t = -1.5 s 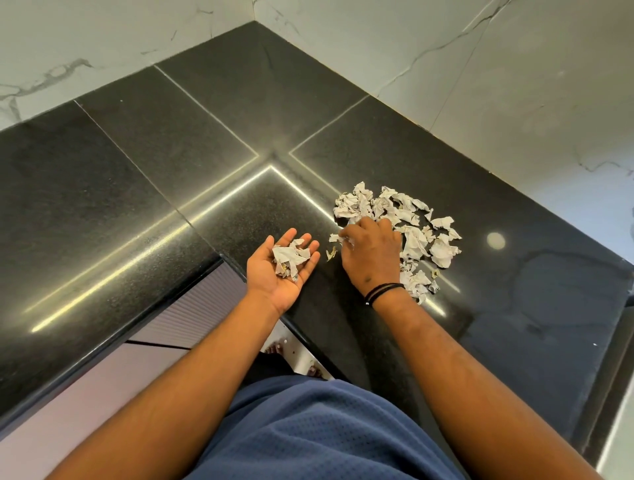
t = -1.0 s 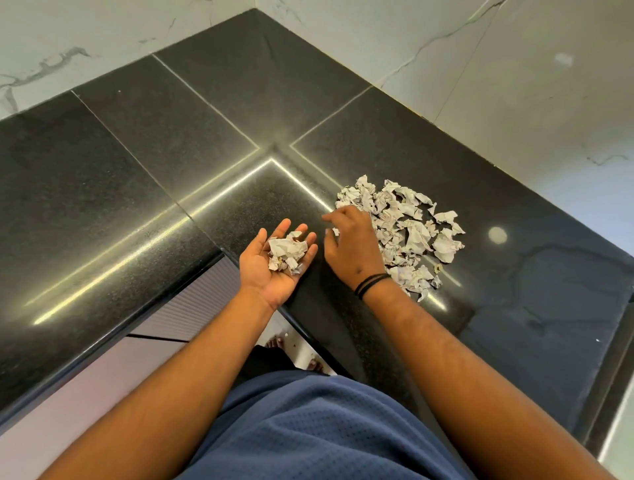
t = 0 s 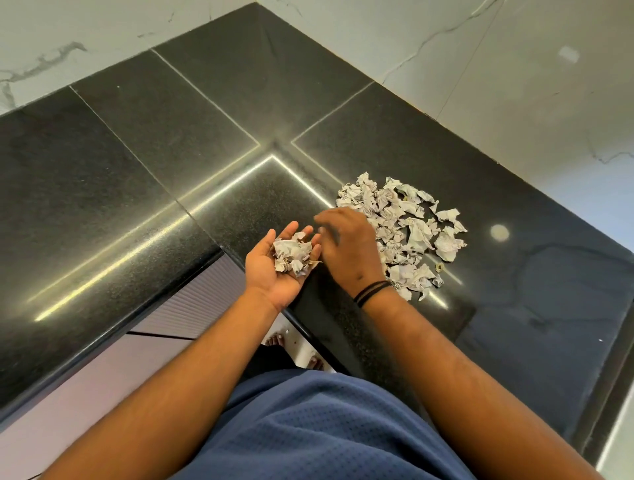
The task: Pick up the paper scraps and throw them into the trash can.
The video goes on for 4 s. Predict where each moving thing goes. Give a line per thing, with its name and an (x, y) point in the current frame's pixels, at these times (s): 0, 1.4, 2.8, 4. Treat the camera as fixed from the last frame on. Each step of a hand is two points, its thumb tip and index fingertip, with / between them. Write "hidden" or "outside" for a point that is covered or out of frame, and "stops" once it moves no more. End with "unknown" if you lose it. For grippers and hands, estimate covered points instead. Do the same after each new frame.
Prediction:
handful of paper scraps: (293, 254) (306, 258) (310, 250) (315, 255)
left hand: (278, 231)/(300, 228) (290, 235)/(315, 233) (295, 225)/(318, 222) (298, 228)/(321, 224)
right hand: (327, 232)/(317, 223) (381, 250)/(379, 250) (353, 250)/(352, 244) (345, 242)/(345, 247)

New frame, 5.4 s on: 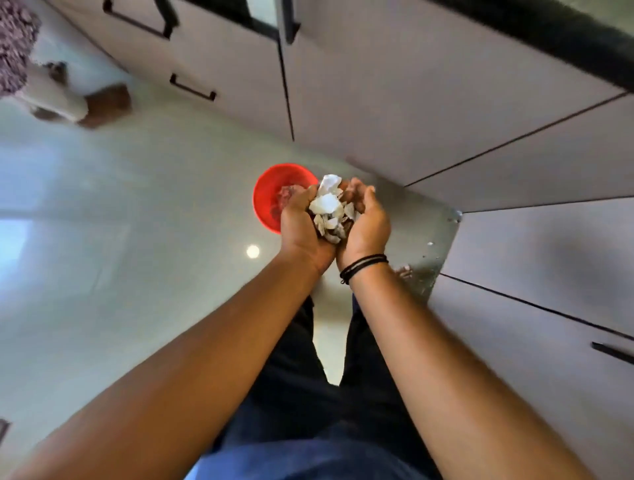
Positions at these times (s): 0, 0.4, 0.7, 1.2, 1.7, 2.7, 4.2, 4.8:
handful of paper scraps: (331, 209) (297, 207) (294, 201) (294, 201) hidden hidden hidden hidden
left hand: (321, 192)/(342, 189) (282, 200)/(295, 200) (272, 196)/(282, 199) (339, 215)/(358, 221) outside outside outside outside
right hand: (363, 191)/(350, 184) (305, 203)/(299, 203) (310, 198)/(301, 197) (390, 208)/(379, 212) outside outside outside outside

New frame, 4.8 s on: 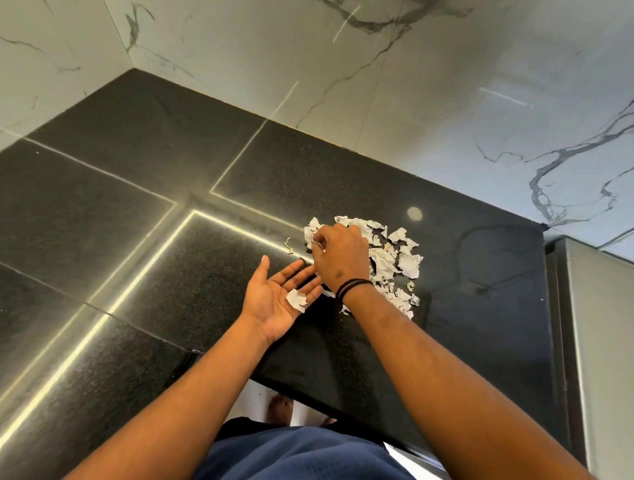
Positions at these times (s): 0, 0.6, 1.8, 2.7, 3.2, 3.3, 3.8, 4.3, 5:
handful of paper scraps: (296, 300) (297, 295) (290, 293) (293, 290) (292, 285) (293, 287) (294, 290) (297, 286) (289, 296)
left hand: (271, 256)/(305, 265) (278, 261)/(306, 265) (278, 262)/(305, 268) (282, 267)/(308, 269) (279, 263)/(304, 264) (281, 265)/(305, 266) (283, 266)/(307, 270) (279, 264)/(303, 262) (273, 272)/(298, 271)
right hand: (317, 240)/(315, 241) (316, 251)/(297, 238) (318, 244)/(306, 242) (296, 244)/(293, 245) (310, 251)/(299, 242) (319, 230)/(311, 215) (326, 235)/(318, 234) (318, 258)/(316, 242) (336, 250)/(335, 252)

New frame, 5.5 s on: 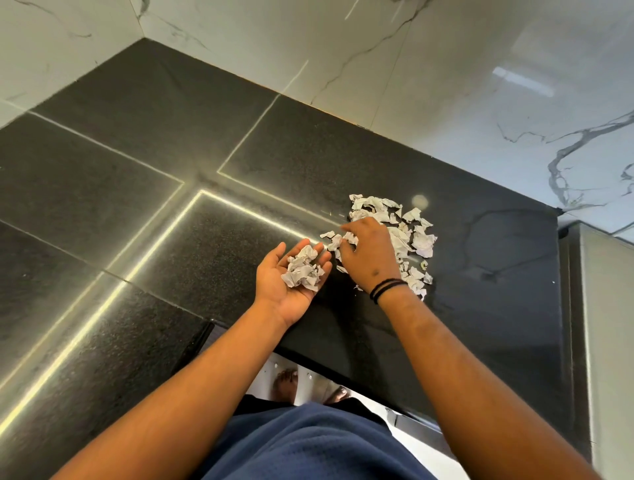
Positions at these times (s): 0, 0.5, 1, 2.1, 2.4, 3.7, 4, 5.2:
handful of paper scraps: (303, 269) (304, 272) (309, 268) (345, 290) (317, 332) outside outside hidden
left hand: (290, 245)/(313, 243) (291, 248)/(313, 248) (299, 239)/(325, 235) (323, 276)/(342, 264) (297, 311)/(314, 295) outside outside (337, 325)/(347, 320)
right hand: (345, 240)/(342, 230) (336, 238)/(330, 241) (304, 264)/(302, 263) (383, 271)/(378, 265) (336, 355)/(316, 350) outside outside (396, 316)/(391, 307)

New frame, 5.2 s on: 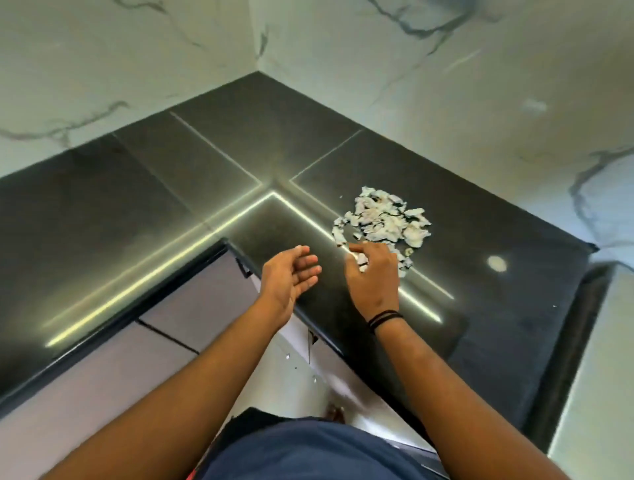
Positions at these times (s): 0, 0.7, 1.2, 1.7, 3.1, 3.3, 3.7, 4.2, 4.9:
handful of paper scraps: hidden (376, 265) (326, 254) (318, 251) (330, 246) (330, 237) (332, 240) (330, 243) (341, 226)
left hand: (301, 251)/(311, 253) (339, 228)/(345, 233) (317, 211)/(333, 217) (310, 209)/(325, 214) (323, 202)/(339, 208) (325, 200)/(339, 202) (317, 195)/(333, 197) (315, 197)/(332, 199) (334, 191)/(349, 189)
right hand: (349, 257)/(349, 252) (374, 247)/(371, 247) (338, 221)/(334, 199) (360, 228)/(355, 228) (327, 204)/(322, 197) (310, 206)/(318, 187) (357, 198)/(383, 190) (365, 209)/(360, 205) (325, 196)/(325, 187)

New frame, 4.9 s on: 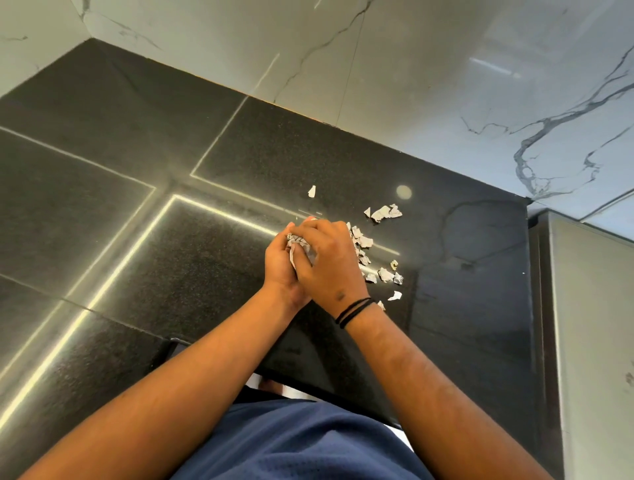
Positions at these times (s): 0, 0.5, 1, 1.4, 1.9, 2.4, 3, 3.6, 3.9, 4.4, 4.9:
handful of paper scraps: (300, 247) (321, 244) (223, 384) outside outside outside outside hidden hidden hidden hidden
pile of torn paper scraps: (369, 252) (369, 252) (369, 252) (369, 252) (369, 252) (369, 252) (369, 252) (369, 252) (340, 247) (329, 259) (317, 267)
left hand: (297, 229)/(319, 226) (307, 227)/(331, 219) (181, 457)/(200, 427) outside outside outside outside (329, 313)/(269, 269) (334, 281)/(296, 219) (314, 246)/(298, 212) (307, 239)/(292, 209)
right hand: (296, 247)/(291, 233) (385, 216)/(368, 206) (252, 390)/(221, 394) outside outside outside outside (365, 297)/(400, 267) (338, 264)/(365, 234) (323, 211)/(320, 201) (315, 248)/(317, 239)

